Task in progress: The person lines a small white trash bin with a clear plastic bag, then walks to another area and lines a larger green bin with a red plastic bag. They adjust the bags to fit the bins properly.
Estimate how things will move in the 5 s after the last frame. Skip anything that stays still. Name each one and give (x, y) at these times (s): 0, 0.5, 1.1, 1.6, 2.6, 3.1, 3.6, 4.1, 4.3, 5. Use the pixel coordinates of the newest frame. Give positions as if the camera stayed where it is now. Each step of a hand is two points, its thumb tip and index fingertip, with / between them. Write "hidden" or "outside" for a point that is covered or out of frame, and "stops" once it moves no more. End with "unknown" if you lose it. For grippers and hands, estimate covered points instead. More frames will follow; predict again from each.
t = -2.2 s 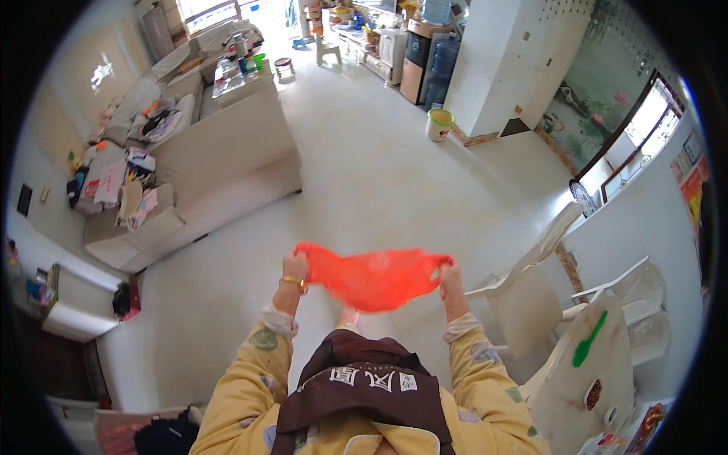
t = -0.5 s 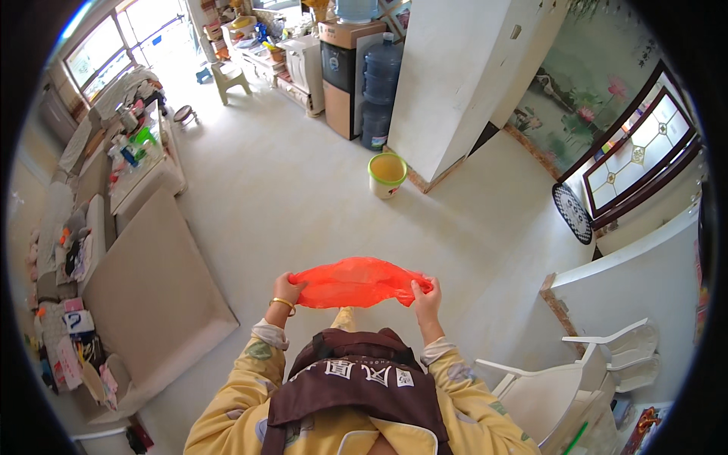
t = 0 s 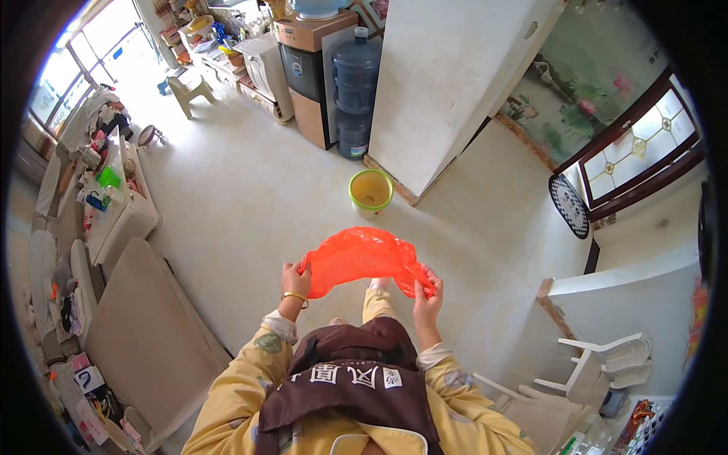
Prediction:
red plastic bag: (362, 257) (367, 200) (372, 169) (371, 180) (371, 191) stops
left hand: (308, 263)/(305, 267) (331, 220)/(331, 221) (346, 182)/(347, 185) (349, 188)/(349, 187) (358, 183)/(358, 178) (352, 175)/(356, 172) (351, 180)/(350, 179) (349, 173)/(351, 174) (356, 175)/(357, 174) (359, 174)/(357, 175)
right hand: (417, 279)/(424, 276) (389, 208)/(395, 202) (378, 174)/(384, 173) (373, 186)/(378, 184) (385, 188)/(386, 190) (402, 188)/(406, 184) (395, 191)/(393, 191) (406, 189)/(405, 184) (408, 189)/(407, 185) (393, 183)/(393, 180)

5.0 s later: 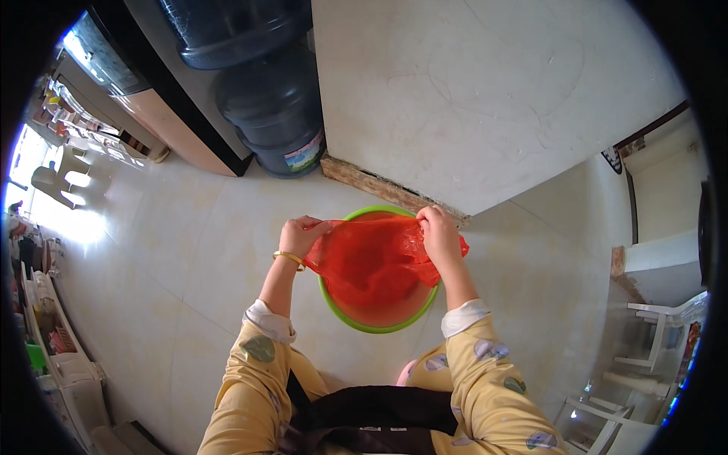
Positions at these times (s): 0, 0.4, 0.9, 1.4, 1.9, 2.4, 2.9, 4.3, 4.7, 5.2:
red plastic bag: (378, 259) (377, 250) (375, 259) (374, 262) (369, 265) (370, 235) (365, 236) (368, 225) (373, 232) (375, 232)
white trash bin with green rim: (379, 271) (379, 271) (379, 271) (374, 282) (371, 287) (370, 256) (366, 256) (368, 237) (374, 242) (376, 242)
left hand: (329, 224)/(324, 226) (332, 217)/(326, 223) (327, 224)/(318, 232) (326, 255)/(317, 236) (320, 274)/(312, 254) (320, 241)/(315, 216) (329, 275)/(328, 258) (336, 286)/(327, 274) (341, 297)/(334, 295) (336, 270)/(321, 268)
right hand: (422, 220)/(420, 212) (418, 205)/(422, 208) (417, 223)/(426, 224) (434, 243)/(430, 240) (421, 262)/(421, 249) (426, 232)/(433, 216) (408, 261)/(411, 249) (430, 260)/(431, 254) (435, 269)/(434, 265) (434, 265)/(428, 265)

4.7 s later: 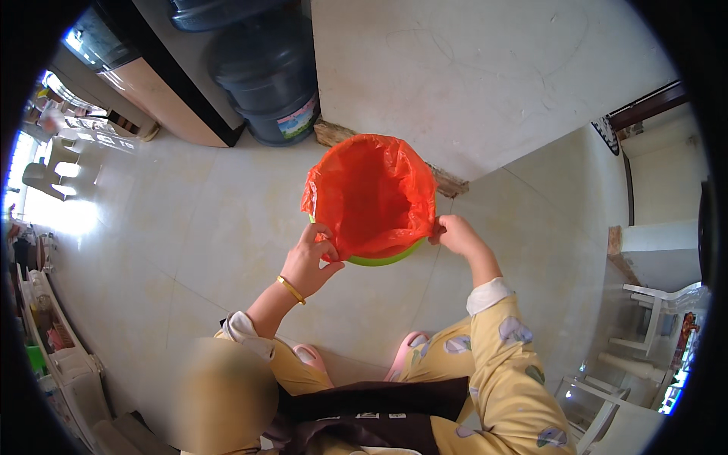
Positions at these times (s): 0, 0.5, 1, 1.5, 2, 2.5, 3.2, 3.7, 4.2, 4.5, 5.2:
red plastic bag: (371, 196) (373, 196) (347, 184) (328, 171) (321, 162) (332, 174) (336, 194) (282, 237) (307, 218) (312, 240) (302, 235)
white trash bin with green rim: (373, 201) (375, 201) (349, 187) (330, 172) (325, 164) (327, 170) (335, 192) (292, 226) (333, 209) (357, 226) (342, 219)
left hand: (339, 264)/(330, 262) (332, 235)/(316, 235) (312, 217)/(312, 217) (291, 213)/(287, 210) (272, 205)/(278, 200) (255, 209)/(256, 204) (264, 201)/(249, 197) (342, 210)/(355, 207) (346, 220)/(358, 211) (329, 211)/(343, 215) (311, 207)/(309, 203)
right hand: (434, 236)/(433, 232) (434, 232)/(427, 232) (420, 221)/(411, 213) (381, 210)/(378, 209) (393, 206)/(393, 206) (438, 179)/(443, 155) (406, 196)/(407, 182) (354, 228)/(359, 216) (357, 224)/(369, 205) (329, 253)/(340, 223) (353, 247)/(352, 238)

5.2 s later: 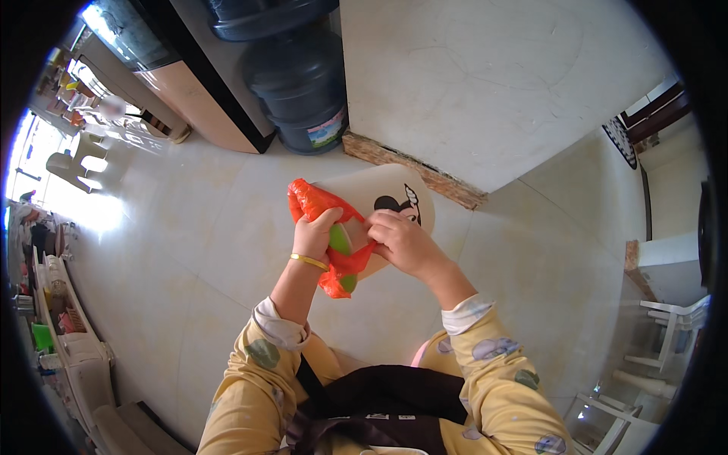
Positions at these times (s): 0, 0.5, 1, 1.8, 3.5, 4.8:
red plastic bag: (328, 233) (330, 230) (312, 226) (313, 224) (332, 203) (312, 210)
white trash bin with green rim: (366, 223) (360, 198) (341, 193) (336, 218) (357, 204) (352, 199)
left hand: (338, 208)/(336, 204) (344, 212)/(339, 207) (334, 210)/(328, 204) (364, 213)/(352, 205) (371, 215)/(372, 207) (344, 201)/(347, 201)
right hand: (375, 246)/(375, 237) (383, 227)/(379, 220) (365, 229)/(360, 205) (370, 224)/(368, 233) (380, 212)/(374, 216) (363, 217)/(360, 197)

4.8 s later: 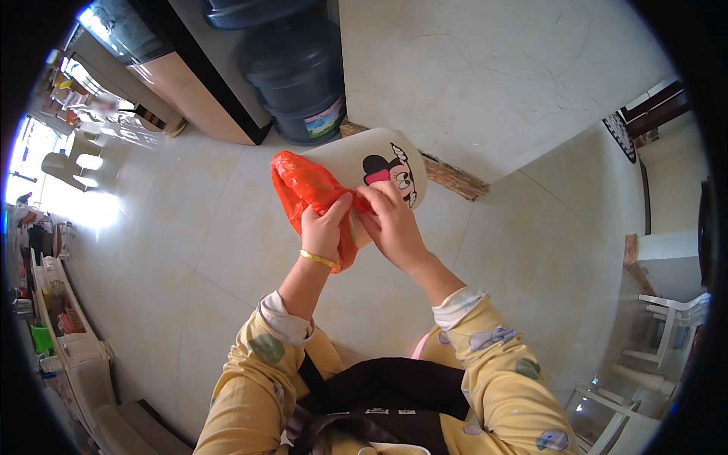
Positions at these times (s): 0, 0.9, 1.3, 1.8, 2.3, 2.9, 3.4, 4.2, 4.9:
red plastic bag: (312, 202) (329, 198) (320, 206) (327, 206) (335, 207) (330, 206) (326, 205) (363, 233) (376, 258)
white trash bin with green rim: (353, 191) (376, 190) (366, 195) (369, 199) (377, 200) (369, 201) (365, 196) (367, 220) (375, 236)
left hand: (345, 193)/(348, 193) (358, 200)/(360, 207) (346, 198)/(348, 198) (359, 202)/(365, 204) (366, 205)/(371, 206) (365, 204)/(370, 208) (358, 202)/(364, 208) (380, 221)/(367, 223) (370, 240)/(373, 200)
right hand: (364, 210)/(361, 189) (374, 215)/(373, 226) (368, 230)/(355, 212) (375, 204)/(384, 207) (379, 211)/(375, 199) (379, 216)/(373, 215) (370, 217)/(370, 215) (398, 208)/(398, 187) (397, 214)/(382, 205)

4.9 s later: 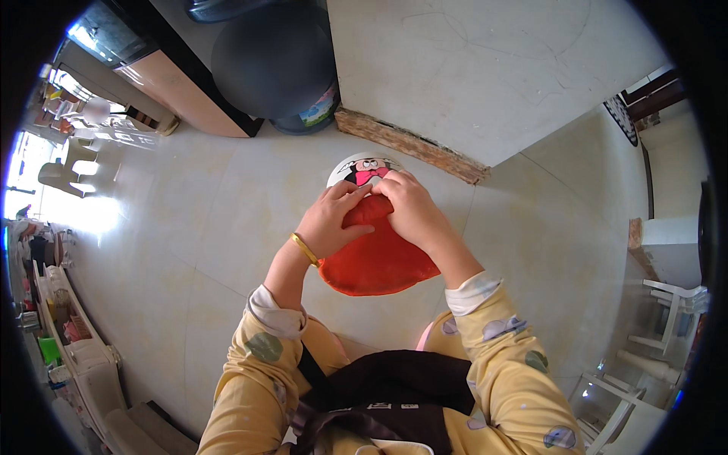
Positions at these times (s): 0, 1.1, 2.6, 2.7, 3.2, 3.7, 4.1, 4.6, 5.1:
red plastic bag: (375, 247) (335, 194) (348, 161) (349, 157) (357, 174) (411, 203) (413, 206) (413, 221) (389, 188)
white trash bin with green rim: (373, 224) (346, 188) (351, 161) (352, 158) (357, 174) (407, 202) (413, 206) (412, 222) (389, 189)
left hand: (368, 228)/(370, 187) (269, 168)/(272, 159) (279, 166)/(282, 160) (280, 165)/(281, 159) (302, 181)/(291, 171) (355, 203)/(340, 183) (357, 200)/(344, 180) (365, 212)/(352, 191) (333, 176)/(326, 170)
right hand: (396, 200)/(379, 192) (424, 162)/(408, 160) (444, 148)/(428, 141) (448, 139)/(428, 136) (413, 167)/(408, 152) (397, 204)/(389, 191) (376, 226)/(361, 211) (379, 232)/(365, 212) (384, 201)/(384, 200)

